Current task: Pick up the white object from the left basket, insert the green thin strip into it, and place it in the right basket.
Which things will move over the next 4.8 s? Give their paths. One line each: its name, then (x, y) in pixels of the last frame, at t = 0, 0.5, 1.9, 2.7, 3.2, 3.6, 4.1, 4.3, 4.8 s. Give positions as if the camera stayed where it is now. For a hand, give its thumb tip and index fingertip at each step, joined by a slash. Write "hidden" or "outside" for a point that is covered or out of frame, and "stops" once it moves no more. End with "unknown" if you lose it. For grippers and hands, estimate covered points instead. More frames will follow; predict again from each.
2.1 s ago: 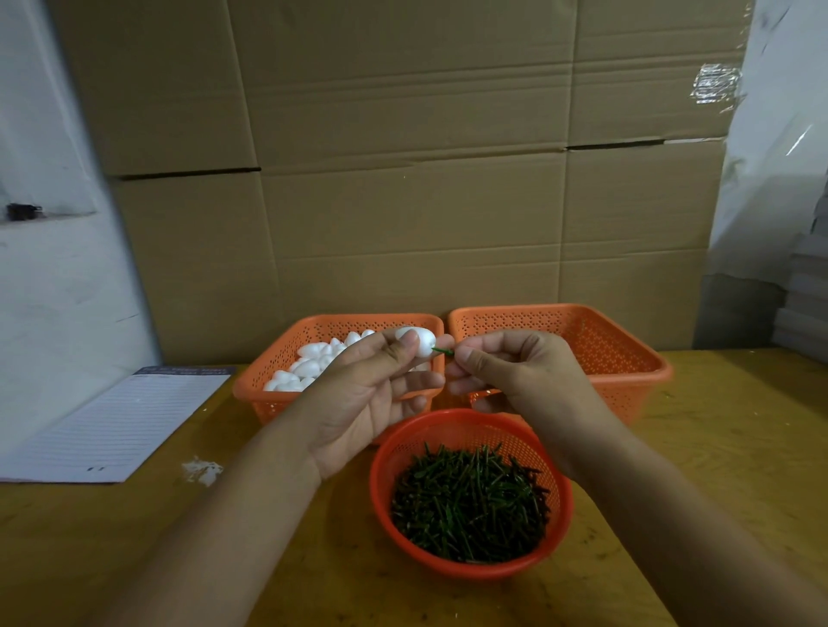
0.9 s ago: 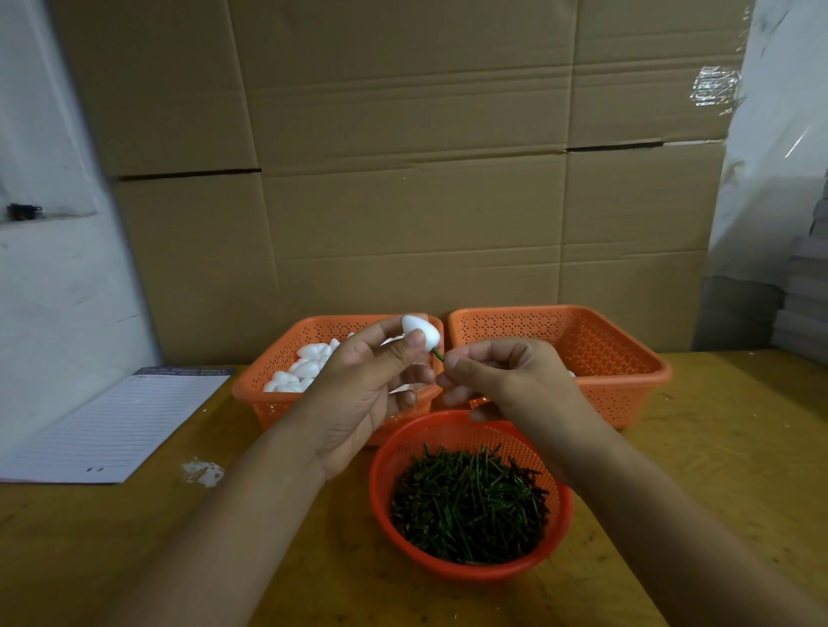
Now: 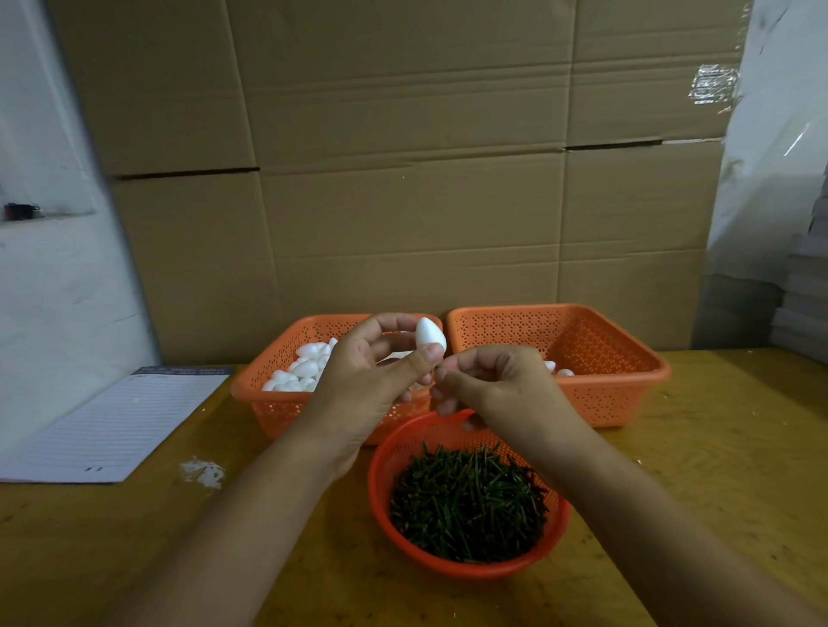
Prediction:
white foam bud: (431, 336) (430, 336) (434, 341) (438, 346) stops
left hand: (446, 347)/(429, 326) (438, 346)/(432, 328) (435, 355)/(433, 331) (444, 363)/(440, 327) (447, 372)/(445, 333) (444, 365)/(440, 331) stops
right hand: (442, 373)/(433, 383) (446, 367)/(436, 378) (441, 368)/(433, 385) (439, 370)/(436, 393) stops

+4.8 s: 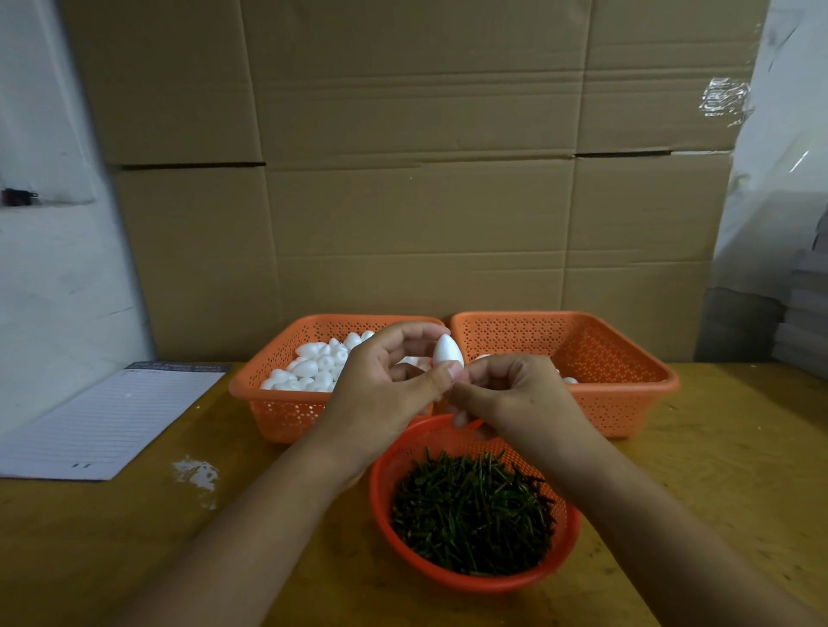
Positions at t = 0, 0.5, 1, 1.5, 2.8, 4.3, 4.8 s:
white foam bud: (448, 353) (448, 346) (448, 349) (447, 348) (441, 345) (447, 350) (487, 349)
thin green stem: hidden hidden hidden hidden (449, 368) hidden (488, 368)
left hand: (455, 368)/(448, 337) (454, 363)/(445, 336) (448, 361)/(451, 337) (450, 361)/(448, 336) (447, 354)/(447, 334) (446, 368)/(444, 338) (398, 344)/(406, 331)
right hand: (446, 380)/(445, 400) (451, 375)/(450, 393) (455, 378)/(448, 395) (450, 377)/(447, 392) (445, 376)/(443, 388) (445, 380)/(435, 391) (488, 375)/(484, 390)

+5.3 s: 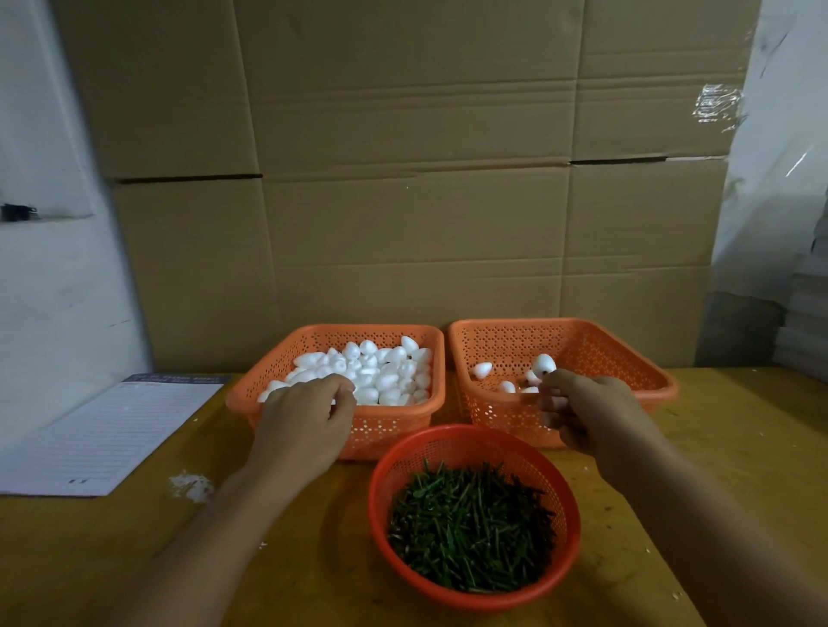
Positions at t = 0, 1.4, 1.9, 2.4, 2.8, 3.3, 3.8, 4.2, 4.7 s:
white foam bud: hidden (353, 379) (386, 370) (403, 378) (410, 377) (405, 380) (421, 383) (425, 376) (403, 352)
left hand: (344, 385)/(357, 385) (373, 376)/(377, 374) (409, 366)/(418, 343) (418, 391)/(418, 368) (429, 387)/(427, 352) (428, 394)/(429, 366) (438, 405)/(439, 370) (444, 398)/(447, 357) (399, 333)/(424, 354)
right hand: (542, 380)/(535, 391) (510, 373)/(495, 371) (508, 388)/(487, 381) (503, 395)/(483, 385) stops

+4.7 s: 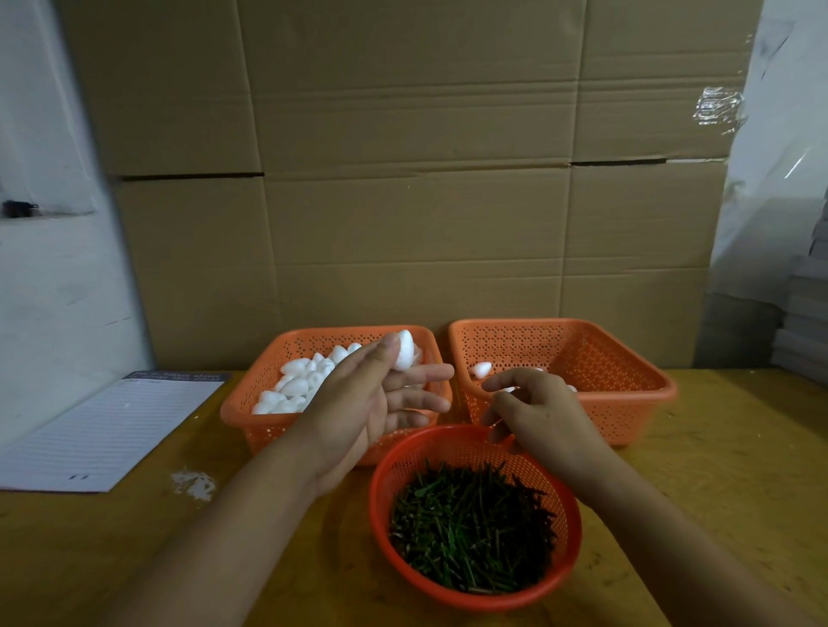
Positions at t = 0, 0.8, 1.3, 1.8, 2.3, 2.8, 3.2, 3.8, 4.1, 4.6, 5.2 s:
white foam bud: (404, 350) (411, 356) (422, 362) (422, 362) (422, 362) (420, 360) (418, 358) (409, 351) (397, 354) (405, 351) (417, 358)
thin green stem: hidden hidden hidden hidden hidden hidden (482, 372) (468, 368) (465, 373) (468, 374) (450, 379)
left hand: (400, 332)/(425, 353) (402, 338)/(429, 343) (423, 351)/(425, 354) (431, 360)/(431, 347) (425, 357)/(428, 349) (420, 356)/(424, 347) (416, 352)/(425, 350) (413, 338)/(417, 346) (414, 364)/(416, 333) (397, 328)/(426, 347) (424, 362)/(426, 348)
right hand: (499, 394)/(481, 386) (485, 409)/(470, 405) (446, 468)/(438, 450) (458, 473)/(444, 478) (456, 459)/(436, 459) (455, 434)/(448, 448) (481, 364)/(483, 366) (472, 375)/(460, 371) (465, 384)/(459, 379) (466, 385)/(459, 382) (450, 400)/(452, 388)

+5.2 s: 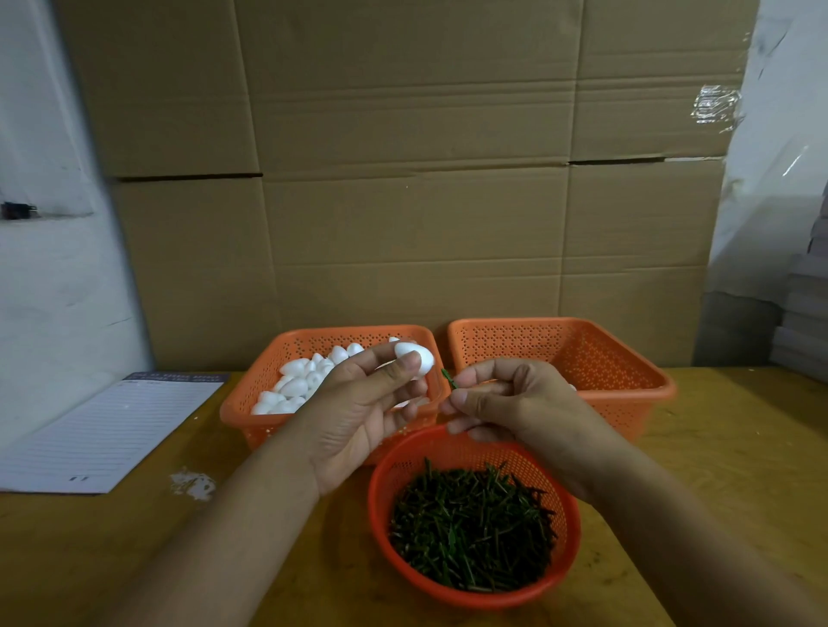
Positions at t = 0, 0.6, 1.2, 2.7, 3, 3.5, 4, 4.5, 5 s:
white foam bud: (415, 358) (420, 360) (433, 372) (439, 366) stops
left hand: (422, 362)/(424, 348) (421, 355)/(429, 357) (440, 370)/(448, 370) (437, 367)/(450, 360) (436, 370)/(448, 358) (437, 369)/(447, 357) (428, 364)/(433, 346) (440, 374)/(438, 354) (441, 375)/(440, 354)
right hand: (449, 399)/(451, 388) (450, 392)/(452, 394) (447, 395)/(445, 399) (447, 391)/(436, 410) (448, 390)/(433, 407) (448, 387)/(435, 404) (454, 385)/(445, 401) (451, 388)/(444, 406) (449, 386)/(438, 399)

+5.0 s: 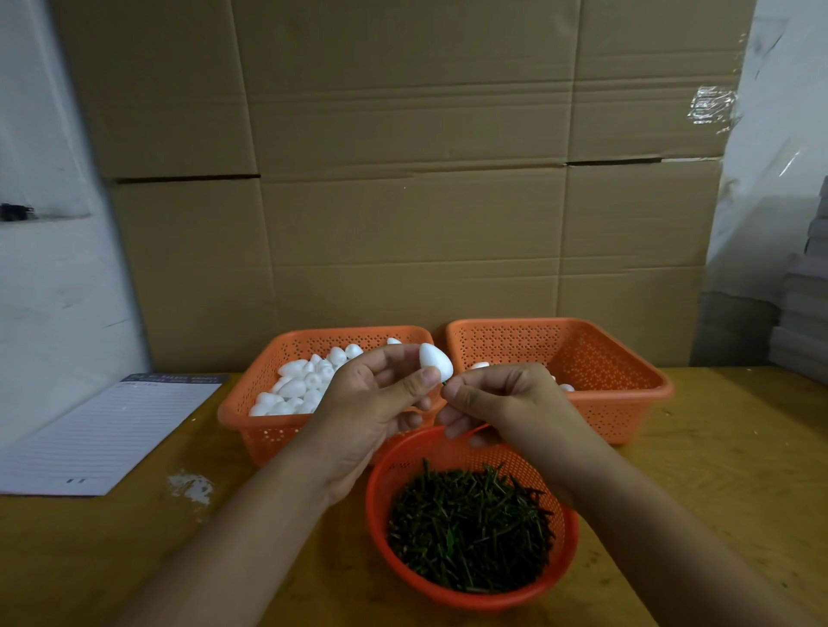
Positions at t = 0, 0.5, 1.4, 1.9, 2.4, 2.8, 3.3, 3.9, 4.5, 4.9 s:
white foam bud: (436, 362) (439, 363) (434, 368) (435, 366) (463, 366) (471, 374) (481, 385) (481, 385) (481, 385) hidden
left hand: (438, 376)/(438, 355) (438, 372)/(435, 349) (434, 364)/(438, 358) (433, 366)/(439, 360) (380, 347)/(384, 342) (362, 384)/(363, 377) (404, 392)/(383, 428) (410, 399)/(393, 361) (410, 397)/(374, 441) (383, 374)/(396, 360)
right hand: (446, 387)/(435, 400) (454, 387)/(449, 394) (448, 388)/(442, 396) (448, 385)/(443, 395) (478, 380)/(470, 402) (538, 363)/(524, 368) (498, 375)/(478, 366) (499, 377)/(479, 366) (501, 379)/(482, 365) (472, 403)/(457, 399)

